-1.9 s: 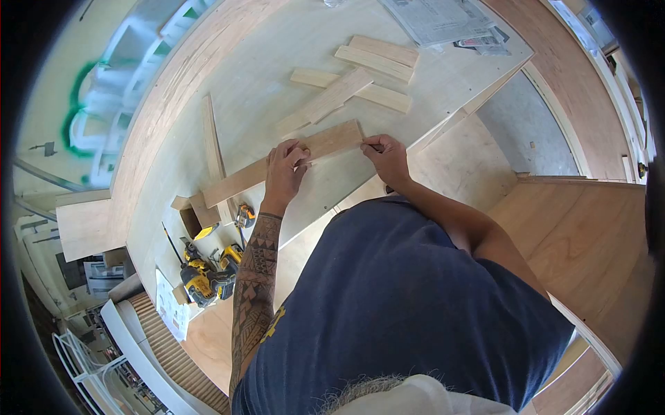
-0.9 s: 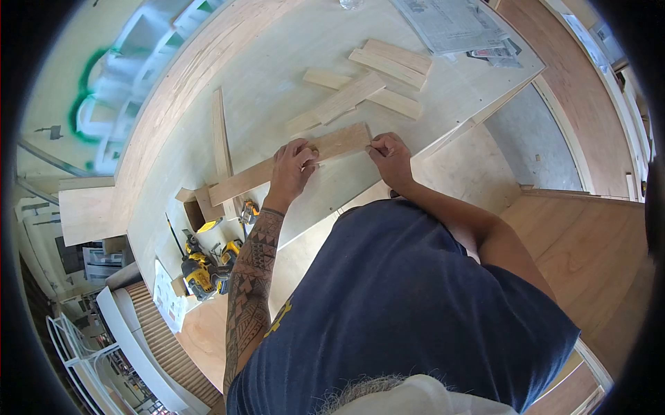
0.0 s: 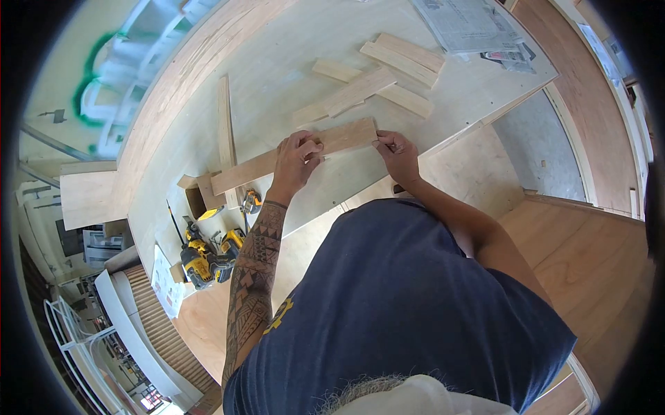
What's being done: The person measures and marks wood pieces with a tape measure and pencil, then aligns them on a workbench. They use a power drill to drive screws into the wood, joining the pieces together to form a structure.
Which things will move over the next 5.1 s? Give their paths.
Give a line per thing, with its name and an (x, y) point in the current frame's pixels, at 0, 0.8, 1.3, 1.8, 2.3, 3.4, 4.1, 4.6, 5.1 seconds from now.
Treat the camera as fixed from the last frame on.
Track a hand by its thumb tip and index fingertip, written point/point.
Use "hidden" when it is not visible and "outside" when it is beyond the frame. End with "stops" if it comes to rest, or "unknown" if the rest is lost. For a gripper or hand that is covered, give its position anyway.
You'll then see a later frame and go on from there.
long plywood strip: (287, 159) (288, 155) (288, 159) (282, 157) (279, 157) (278, 157) (271, 161) (265, 164) (271, 158)
left hand: (320, 158)/(318, 146) (319, 159)/(319, 147) (318, 158)/(318, 145) (319, 157)/(318, 145) (305, 158)/(298, 147) (301, 161)/(304, 159) (293, 185)/(295, 178) (192, 290)/(193, 287) (191, 264)/(192, 267)
right hand: (375, 140)/(379, 138) (376, 141)/(379, 138) (375, 142)/(379, 138) (327, 152)/(312, 117) (329, 156)/(325, 127) (326, 158)/(324, 133) (329, 159)/(321, 129) (322, 158)/(313, 126) (328, 156)/(316, 131)

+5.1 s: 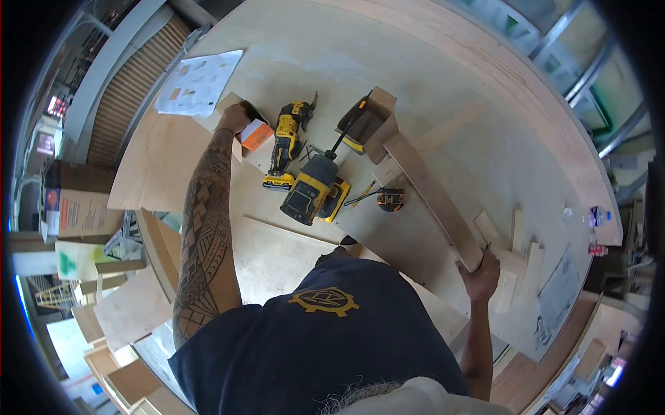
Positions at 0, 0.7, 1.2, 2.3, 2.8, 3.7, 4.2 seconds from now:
long plywood strip: (436, 199) (436, 203) (441, 210) (462, 235) stops
yellow and black cordless drill: (313, 191) (313, 191) (306, 188) (442, 225) (436, 222) (434, 221) (465, 233)
black screw: hidden hidden hidden (477, 258) (475, 257) (477, 258) (496, 267)
left hand: (247, 115)/(243, 117) (264, 161)/(277, 137) (325, 195)/(323, 186) (439, 252)/(443, 226) (437, 251)/(439, 225) (442, 253)/(443, 228) (475, 265)/(478, 245)

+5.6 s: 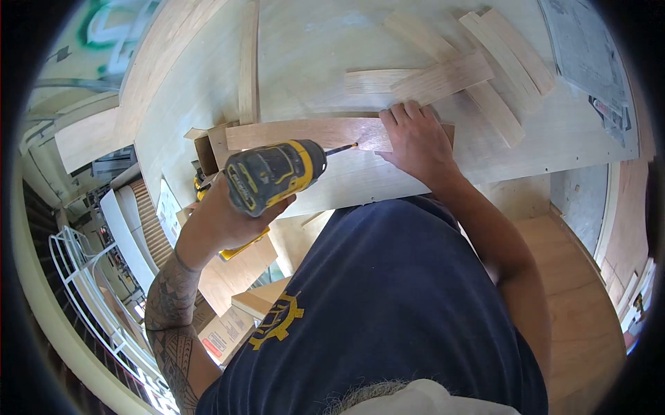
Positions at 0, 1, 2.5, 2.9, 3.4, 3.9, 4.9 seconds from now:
long plywood strip: (339, 133) (339, 74) (315, 90) (317, 89) (324, 92) stops
yellow and black cordless drill: (272, 175) (243, 222) (234, 234) stops
black screw: (356, 144) hidden (323, 111) stops
black screw: hidden hidden hidden hidden (186, 136) (206, 104) (224, 124)
left hand: (293, 199)/(282, 174) (266, 212)/(259, 203) (194, 201)/(196, 199) (184, 209)/(184, 210) (170, 173)/(170, 155) (187, 128)/(192, 113) (206, 128)/(208, 133)
right hand: (383, 148)/(390, 118) (406, 163)/(437, 138) (332, 159)/(368, 122) (339, 154)/(365, 123) (343, 151)/(363, 122) (342, 154)/(358, 128) (339, 155)/(356, 130)

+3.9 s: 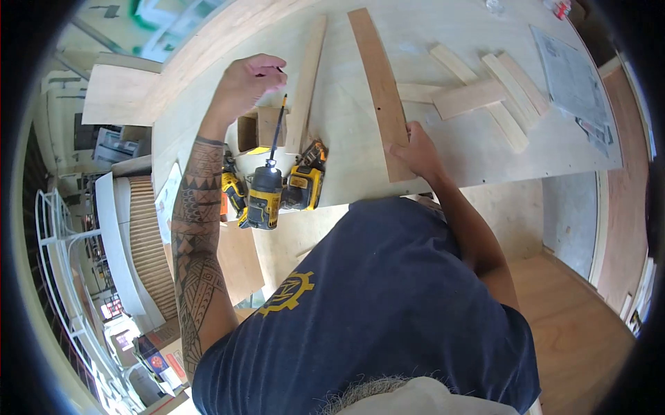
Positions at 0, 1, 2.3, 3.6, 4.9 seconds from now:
yellow and black cordless drill: (272, 195) (272, 195) (272, 195) (279, 208) (325, 196)
black screw: (282, 71) (285, 98) (300, 79) (351, 112) (399, 156)
left hand: (279, 67)/(285, 61) (287, 81)/(282, 90) (391, 187)/(384, 175) (302, 215)/(296, 203) (325, 229)/(328, 203)
right hand: (389, 143)/(403, 126) (386, 144)/(400, 128) (384, 143)/(394, 141) (385, 144)/(394, 134) (384, 146)/(393, 134)

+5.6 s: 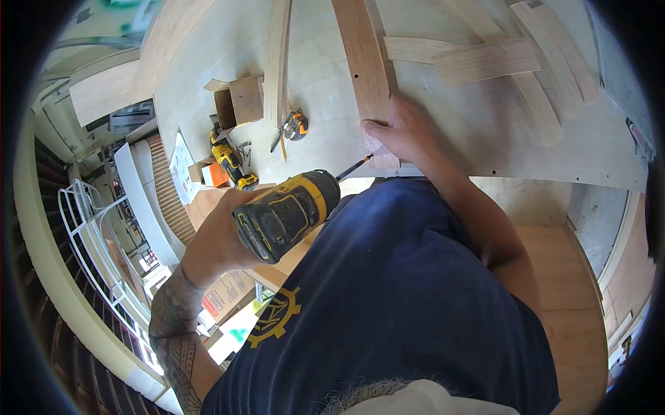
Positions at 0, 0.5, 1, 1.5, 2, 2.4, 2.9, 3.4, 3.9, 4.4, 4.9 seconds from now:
long plywood strip: (364, 57) (364, 59) (363, 54) (353, 52) (366, 52) (373, 45) (386, 56) (382, 44) (403, 43) (342, 31) (332, 49)
short wood block: (394, 95) (395, 95) (397, 103) (400, 112) (402, 123) (413, 118) (413, 120) (389, 107) (376, 116) (363, 126) (333, 154)
yellow and black cordless drill: (286, 214) (293, 201) (288, 203) (213, 177) (219, 172) (218, 168) (217, 174) stops
black screw: (356, 76) (357, 76) (356, 75) (351, 77) (382, 80) (395, 74) (393, 75) (387, 73) (379, 76) hidden hidden
black screw: (371, 156) (371, 154) (372, 153) (371, 149) (436, 153) (438, 152) (440, 150) hidden hidden hidden hidden
left hand: (279, 251)/(282, 198) (296, 239)/(297, 203) (293, 224)/(285, 204) (228, 167)/(218, 156) (233, 159)/(225, 149) (235, 158)/(229, 151) (326, 167)/(298, 151) (436, 167)/(422, 118) (389, 155)/(351, 123) (335, 181)/(340, 144) (303, 203)/(300, 163)
right hand: (365, 123)/(380, 102) (366, 122)/(380, 101) (361, 121)/(376, 103) (356, 121)/(384, 88) (407, 124)/(429, 91) (421, 115)/(446, 92) (551, 68)/(569, 54) (560, 80)/(574, 62) (515, 69)/(525, 43) (423, 75)/(421, 48) (300, 133)/(290, 103)

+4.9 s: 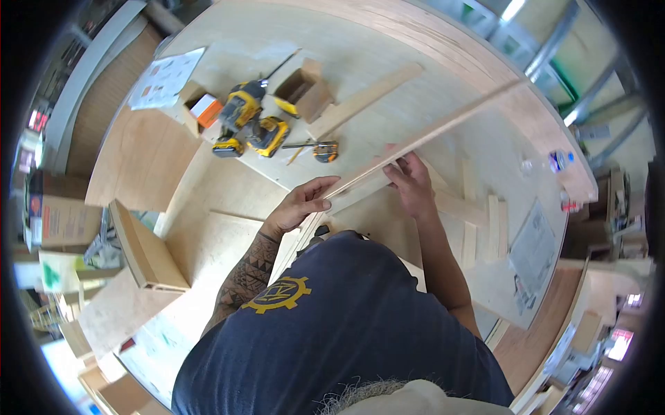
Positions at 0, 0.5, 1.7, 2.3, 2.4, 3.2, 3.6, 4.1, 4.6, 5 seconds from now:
long plywood strip: (416, 143) (347, 129) (148, 292) (132, 335) (126, 343) (121, 381) (114, 386) (106, 379) (101, 380) (95, 368)
short wood block: (361, 191) (304, 218) (184, 333) (164, 360) (155, 364) (140, 386) (129, 389) (120, 384) (113, 386) (106, 373)
left hand: (330, 203)/(337, 177) (276, 233)/(275, 221) (193, 356)/(175, 349) (165, 370)/(168, 366) (159, 374)/(163, 372) (139, 395)/(144, 395) (128, 396)/(132, 394) (119, 389)/(123, 388) (113, 390)/(116, 389) (106, 378)/(108, 377)
right hand: (385, 165)/(387, 145) (294, 212)/(290, 176) (159, 330)/(157, 320) (139, 356)/(138, 352) (132, 360)/(135, 357) (153, 328)/(158, 321) (157, 334)/(159, 332) (132, 331)/(134, 330) (136, 337)/(136, 338) (141, 356)/(143, 355)

